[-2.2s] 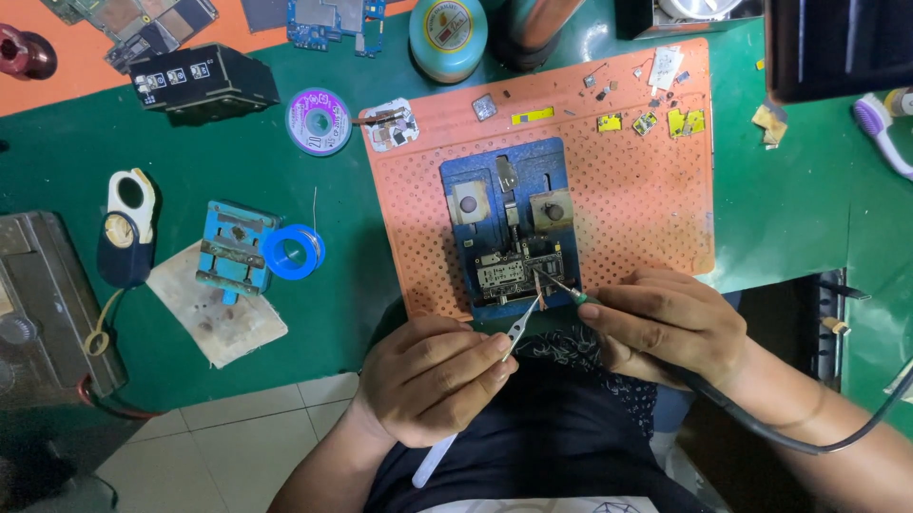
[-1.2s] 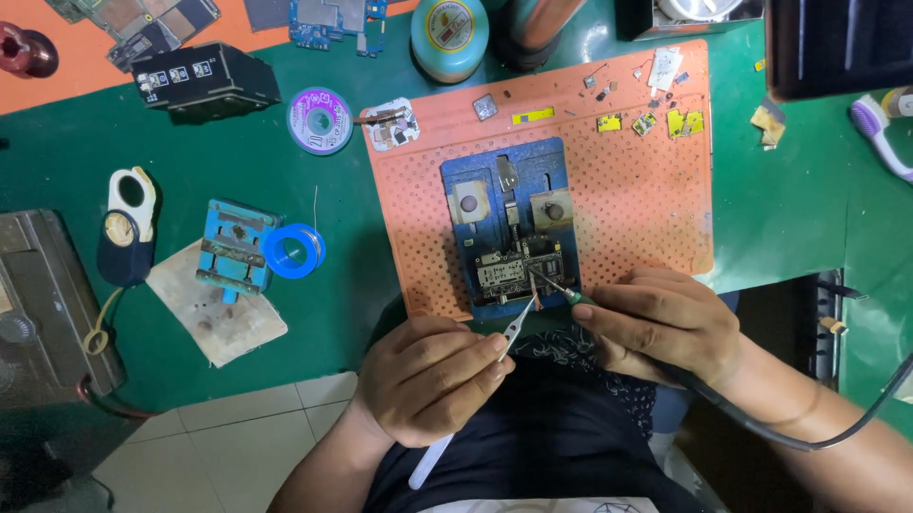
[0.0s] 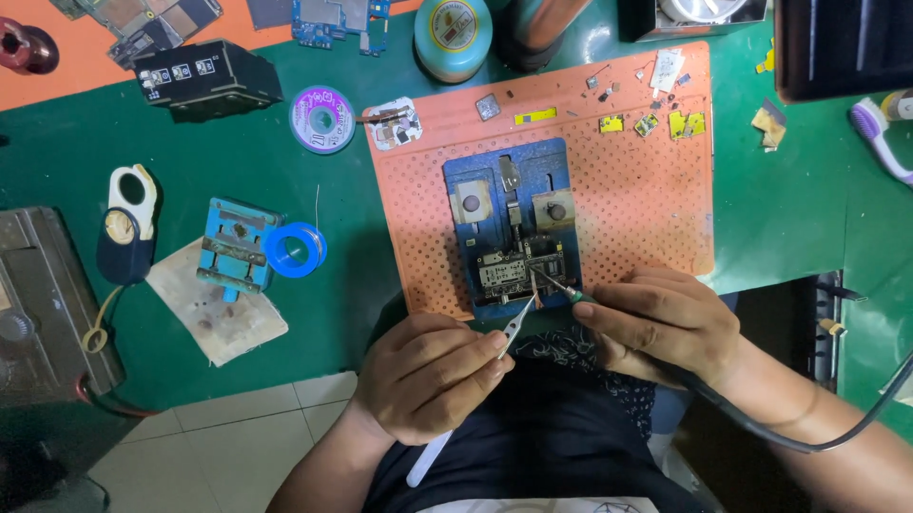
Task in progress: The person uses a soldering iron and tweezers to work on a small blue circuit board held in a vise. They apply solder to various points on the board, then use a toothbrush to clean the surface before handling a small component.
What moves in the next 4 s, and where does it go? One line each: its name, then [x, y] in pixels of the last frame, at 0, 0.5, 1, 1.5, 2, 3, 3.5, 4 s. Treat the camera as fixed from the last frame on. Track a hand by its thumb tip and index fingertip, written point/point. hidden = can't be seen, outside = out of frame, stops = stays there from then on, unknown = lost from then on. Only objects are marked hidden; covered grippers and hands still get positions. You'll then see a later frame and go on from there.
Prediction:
green-handled soldering iron: [576, 296] [579, 302] [582, 302] [585, 300] [590, 302] [593, 301] [591, 303] [596, 193]
silver tweezers: [478, 380] [476, 384] [478, 384] [481, 382] [487, 381] [490, 382] [490, 383] [429, 400]
short copper solder wick strip: [535, 291] [538, 296] [538, 294] [541, 293] [547, 293] [551, 294] [552, 297] [502, 319]
left hand: [512, 362]/[501, 367] [513, 365]/[499, 375] [515, 366]/[500, 371] [516, 363]/[505, 370] [520, 362]/[514, 370] [523, 363]/[515, 370] [523, 362]/[518, 372] [459, 390]/[433, 398]
right hand: [590, 331]/[582, 313] [597, 343]/[583, 319] [598, 341]/[584, 320] [597, 338]/[589, 317] [603, 333]/[594, 318] [602, 332]/[595, 318] [603, 337]/[594, 318] [574, 337]/[562, 242]

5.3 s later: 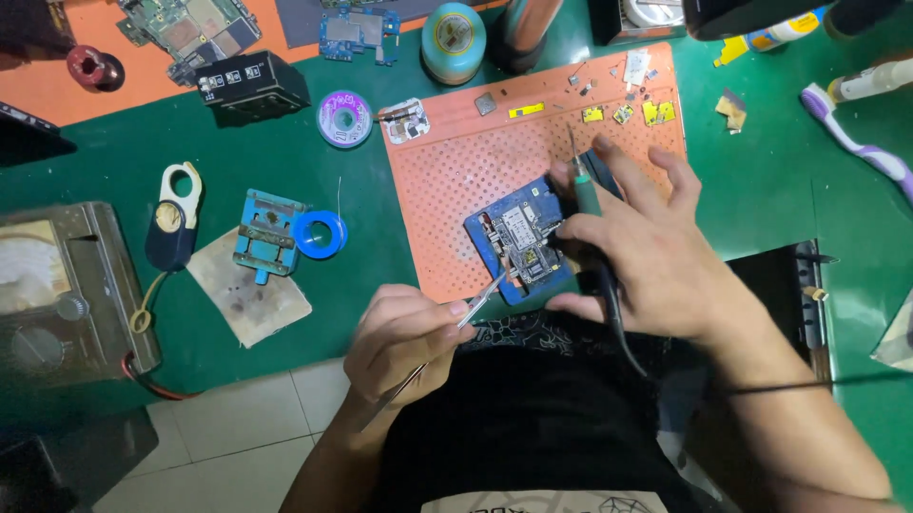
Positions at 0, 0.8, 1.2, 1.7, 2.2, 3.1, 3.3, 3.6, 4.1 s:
green-handled soldering iron: [586, 197] [667, 234] [591, 249] [579, 251] [575, 251] stops
silver tweezers: [435, 351] [467, 320] stops
dark blue vise with circuit board: [546, 229] [564, 213] stops
short copper solder wick strip: [509, 271] [540, 249] [536, 240] stops
left hand: [470, 325]/[455, 330] [505, 310]/[487, 308] [500, 302]/[487, 299] stops
right hand: [548, 309]/[566, 240] [649, 284]/[634, 252] [604, 279]/[602, 254] [593, 277]/[587, 258] [589, 277]/[579, 255] stops

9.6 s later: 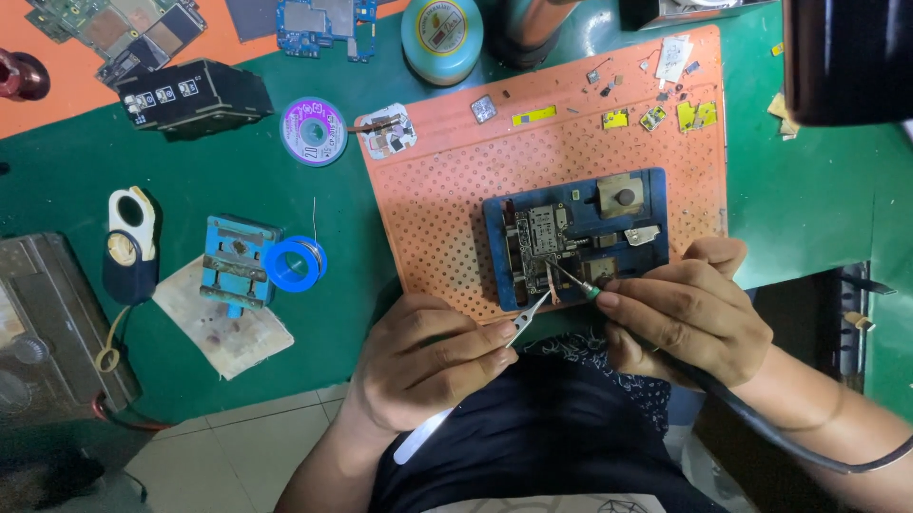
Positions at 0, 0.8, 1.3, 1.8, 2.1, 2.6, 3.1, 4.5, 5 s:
green-handled soldering iron: [592, 292] [595, 294] [593, 296] [589, 299] [585, 298] [583, 294] [580, 298] [648, 211] [686, 320]
silver tweezers: [476, 372] [477, 375] [474, 377] [471, 380] [466, 380] [464, 377] [462, 379] [431, 429] [414, 451]
dark blue vise with circuit board: [575, 239] [575, 239] [575, 239] [575, 239] [575, 239] [575, 239] [575, 239] [577, 257] [571, 303]
short copper solder wick strip: [552, 285] [554, 286] [550, 288] [548, 291] [543, 291] [541, 287] [539, 287] [528, 339] [500, 364]
left hand: [512, 351]/[500, 359] [516, 354]/[500, 362] [515, 357]/[499, 365] [512, 358]/[496, 366] [509, 358]/[488, 371] [509, 355]/[484, 366] [506, 355]/[480, 368] [479, 406]/[448, 417] [472, 407]/[447, 437]
right hand: [602, 323]/[597, 302] [604, 322]/[598, 305] [605, 328]/[599, 306] [600, 329]/[595, 310] [600, 325]/[593, 307] [596, 325]/[591, 305] [594, 329]/[584, 314] [632, 319]/[619, 247] [572, 376]/[665, 333]

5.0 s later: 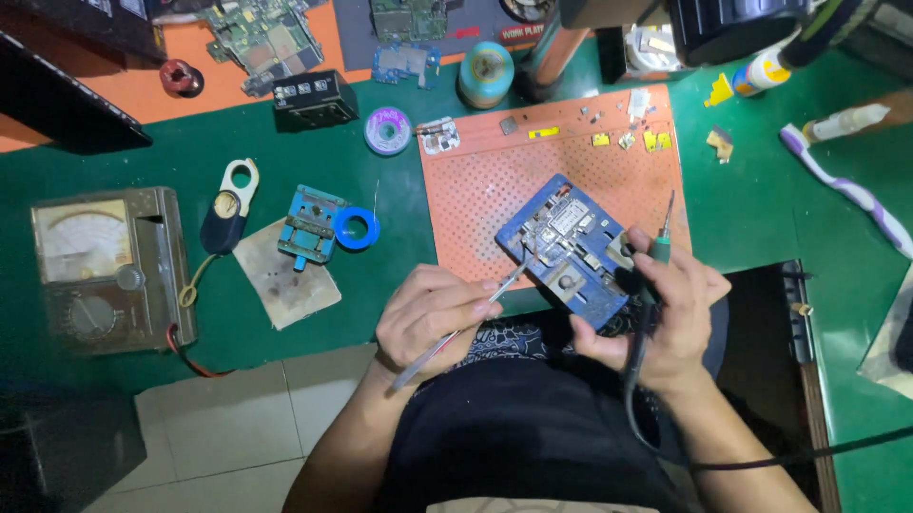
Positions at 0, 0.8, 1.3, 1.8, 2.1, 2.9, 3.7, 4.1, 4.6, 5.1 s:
green-handled soldering iron: [658, 256] [594, 221] [604, 218] [615, 257] [601, 252] [596, 247] [594, 253] [597, 248] [593, 251] [591, 252]
silver tweezers: [458, 328] [472, 297] [494, 300] [501, 295] stops
dark blue vise with circuit board: [573, 252] [547, 251] [566, 256] stops
short copper solder wick strip: [526, 258] [541, 236] [559, 239] stops
left hand: [502, 303]/[487, 306] [507, 288]/[494, 283] [525, 294]/[516, 286] [532, 287]/[523, 279] [533, 287]/[527, 280] stops
right hand: [574, 318]/[643, 263] [593, 359]/[580, 224] [593, 336]/[592, 229] [627, 285]/[623, 255] [607, 273]/[607, 257] [607, 270]/[602, 251] [606, 276]/[601, 258] [606, 269]/[603, 253] [605, 275]/[600, 257] [601, 276]/[598, 258]

